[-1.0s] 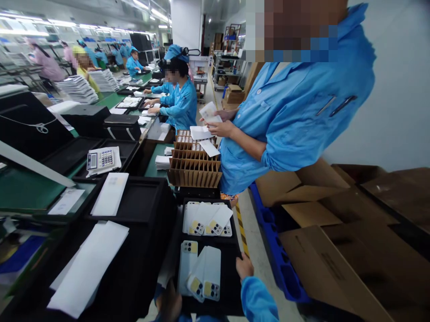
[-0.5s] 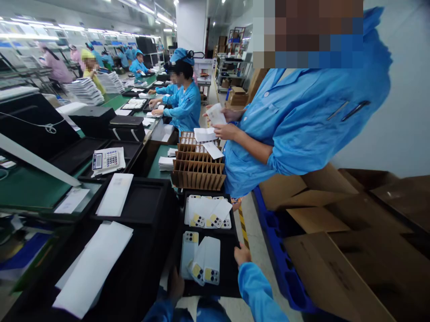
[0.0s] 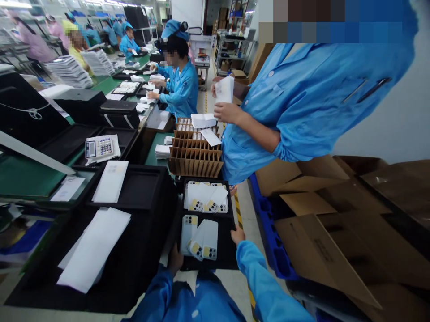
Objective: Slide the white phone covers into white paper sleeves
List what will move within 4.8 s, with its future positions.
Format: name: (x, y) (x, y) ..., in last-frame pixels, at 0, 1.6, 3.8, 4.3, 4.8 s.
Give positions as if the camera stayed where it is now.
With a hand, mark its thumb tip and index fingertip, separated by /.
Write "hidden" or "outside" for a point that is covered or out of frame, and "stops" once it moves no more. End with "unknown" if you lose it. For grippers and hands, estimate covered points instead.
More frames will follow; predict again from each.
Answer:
black tray: (207, 224) (197, 226) stops
white paper sleeve: (95, 249) (95, 249) (95, 249) (114, 272) (150, 317)

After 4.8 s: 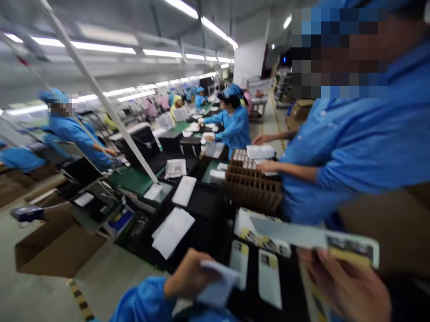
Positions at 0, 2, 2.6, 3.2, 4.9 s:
white phone cover: (316, 241) (202, 273) (208, 283) (213, 280) hidden
white paper sleeve: (218, 284) hidden (205, 295) (210, 289) (202, 195)
right hand: (320, 252)/(321, 250) (221, 250)/(210, 237) (229, 262)/(227, 261) (237, 262)/(240, 264) unknown

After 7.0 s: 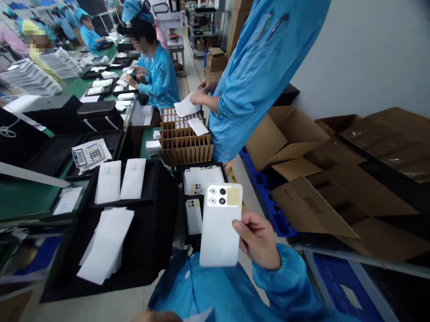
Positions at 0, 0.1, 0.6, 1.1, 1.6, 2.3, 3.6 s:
white phone cover: (222, 224) (225, 209) (203, 217) (187, 236) (172, 255) hidden hidden
white paper sleeve: hidden (190, 317) (178, 257) (176, 266) (175, 286) (161, 279) (132, 178)
white phone cover: hidden (211, 230) (211, 230) (211, 230) (211, 230) (211, 230) (215, 210)
right hand: (235, 221)/(237, 231) (238, 213)/(240, 217) (206, 229)/(201, 221) (194, 239)/(183, 232) (180, 229)/(172, 199) (170, 251)/(159, 222) (218, 208)/(221, 207)

